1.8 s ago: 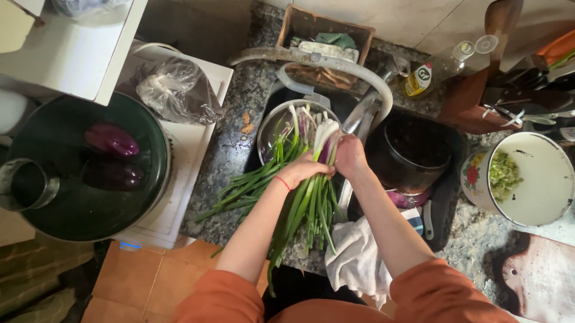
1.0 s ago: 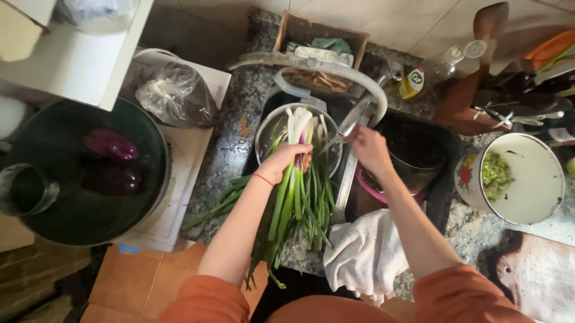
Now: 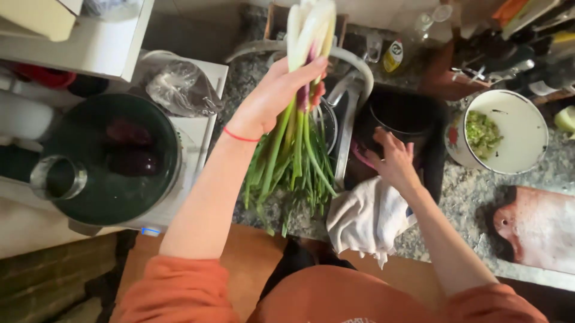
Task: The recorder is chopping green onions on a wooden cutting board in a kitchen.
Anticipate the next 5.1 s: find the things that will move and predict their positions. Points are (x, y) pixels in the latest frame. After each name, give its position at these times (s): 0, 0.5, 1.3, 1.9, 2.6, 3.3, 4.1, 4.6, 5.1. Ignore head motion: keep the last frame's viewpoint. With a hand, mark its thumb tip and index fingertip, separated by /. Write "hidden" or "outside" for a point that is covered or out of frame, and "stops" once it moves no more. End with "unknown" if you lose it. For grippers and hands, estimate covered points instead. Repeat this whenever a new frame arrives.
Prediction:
bunch of green onions: (292, 117) (421, 196) (478, 237) (474, 236) (461, 232) (464, 229) (487, 235) stops
single thin green onion: hidden hidden hidden hidden (446, 181) outside (542, 216) (548, 231) (548, 231)
left hand: (323, 62)/(322, 79) (536, 213)/(510, 188) (542, 262)/(549, 254) (542, 250)/(545, 241) (531, 255)/(538, 242) (529, 248)/(529, 245) (535, 258)/(554, 246) (539, 272)/(562, 252) (535, 277)/(562, 250)
right hand: (368, 157)/(379, 132) (501, 233)/(509, 217) outside (465, 191)/(453, 185) (449, 193)/(446, 184) outside (538, 234)/(522, 222) outside outside

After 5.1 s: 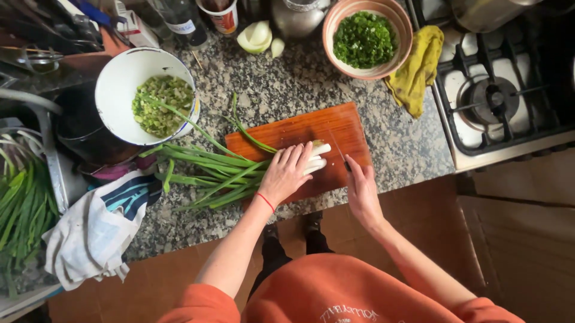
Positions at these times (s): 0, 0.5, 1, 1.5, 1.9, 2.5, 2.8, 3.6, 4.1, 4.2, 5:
bunch of green onions: (243, 172) (240, 170) (241, 171) (243, 171) (240, 174) (274, 140) (275, 152) (245, 155) (241, 149) (240, 148) (236, 147)
black-handled kitchen knife: (342, 156) (331, 166) (344, 155) (308, 125) (194, 128) outside outside (323, 125) (320, 129) (322, 126) (318, 138)
single thin green onion: (256, 143) (256, 143) (256, 143) (259, 144) (226, 155) outside (13, 177) stops
left hand: (310, 178)/(308, 143) (312, 174)/(311, 144) (312, 172)/(310, 145) (312, 171)/(308, 146) (309, 173)/(300, 145) (334, 147)/(328, 134) (334, 151)/(322, 127) (313, 154)/(301, 119) (305, 147)/(297, 121) (304, 146)/(296, 121) (301, 142)/(296, 121)
right hand: (350, 175)/(348, 156) (336, 179)/(337, 163) (349, 174)/(353, 167) (315, 137)/(316, 129) (242, 132)/(235, 116) outside (59, 160)/(52, 141) (339, 155)/(335, 133) (331, 155)/(330, 134) (333, 154)/(335, 134) (320, 159)/(330, 162)

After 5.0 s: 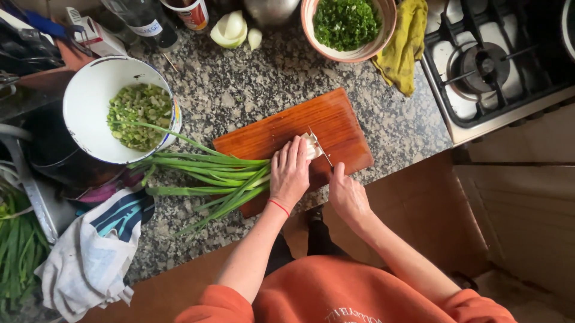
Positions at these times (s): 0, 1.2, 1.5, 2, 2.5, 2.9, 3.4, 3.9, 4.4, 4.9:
right hand: (329, 175)/(339, 176) (331, 180)/(341, 181) (329, 178)/(339, 179) (327, 172)/(335, 172) (333, 186)/(342, 186) (328, 176)/(337, 177) (323, 172)/(331, 171) (326, 179)/(335, 179) (331, 179)/(335, 175) (325, 179)/(334, 180)

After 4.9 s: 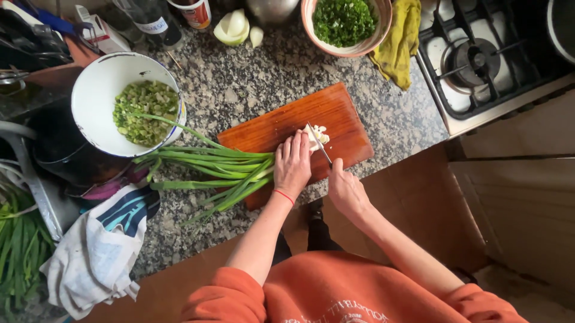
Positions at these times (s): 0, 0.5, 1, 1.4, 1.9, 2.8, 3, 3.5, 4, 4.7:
right hand: (330, 172)/(339, 172) (327, 168)/(332, 157) (333, 176)/(341, 177) (327, 170)/(333, 170) (332, 182)/(335, 177) (325, 172)/(334, 173) (328, 174)/(332, 171) (331, 176)/(340, 177) (324, 171)/(329, 168) (331, 179)/(340, 178)

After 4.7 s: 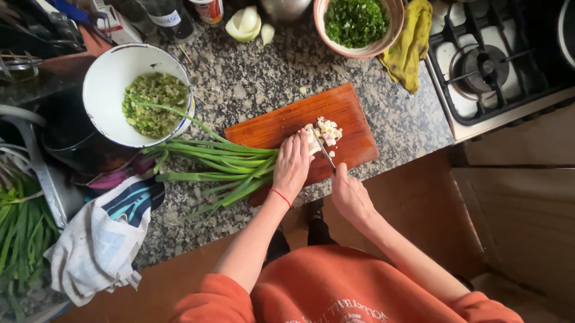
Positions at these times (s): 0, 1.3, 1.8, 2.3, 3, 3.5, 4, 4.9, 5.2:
black-handled kitchen knife: (324, 151) (326, 147) (320, 146) (332, 160) (318, 148) (321, 151) (323, 155) stops
left hand: (311, 155)/(301, 130) (311, 153)/(300, 134) (314, 152)/(302, 133) (314, 153)/(302, 133) (315, 153)/(302, 133) (315, 153)/(301, 132) (311, 164)/(306, 147) stops
right hand: (333, 179)/(342, 178) (334, 170)/(343, 168) (332, 169)/(338, 166) (341, 183)/(349, 182) (331, 171)/(333, 167) (330, 175)/(338, 175) (332, 177)/(339, 177) (332, 179)/(339, 178) (333, 178)/(335, 174)

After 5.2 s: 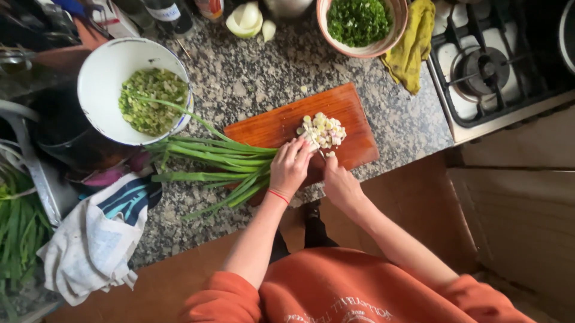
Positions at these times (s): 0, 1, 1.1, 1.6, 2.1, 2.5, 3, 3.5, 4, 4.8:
black-handled kitchen knife: (320, 151) (321, 159) (326, 165) (315, 149) (319, 157) (322, 150) (315, 147) (322, 162) (314, 151) (320, 157)
right hand: (332, 173)/(334, 169) (335, 181)/(337, 176) (338, 188)/(343, 185) (328, 175)/(331, 168) (327, 177)/(334, 175) (331, 173)/(341, 173) (326, 174)/(334, 173) (337, 185)/(342, 181) (329, 174)/(337, 170) (342, 183)/(346, 179)

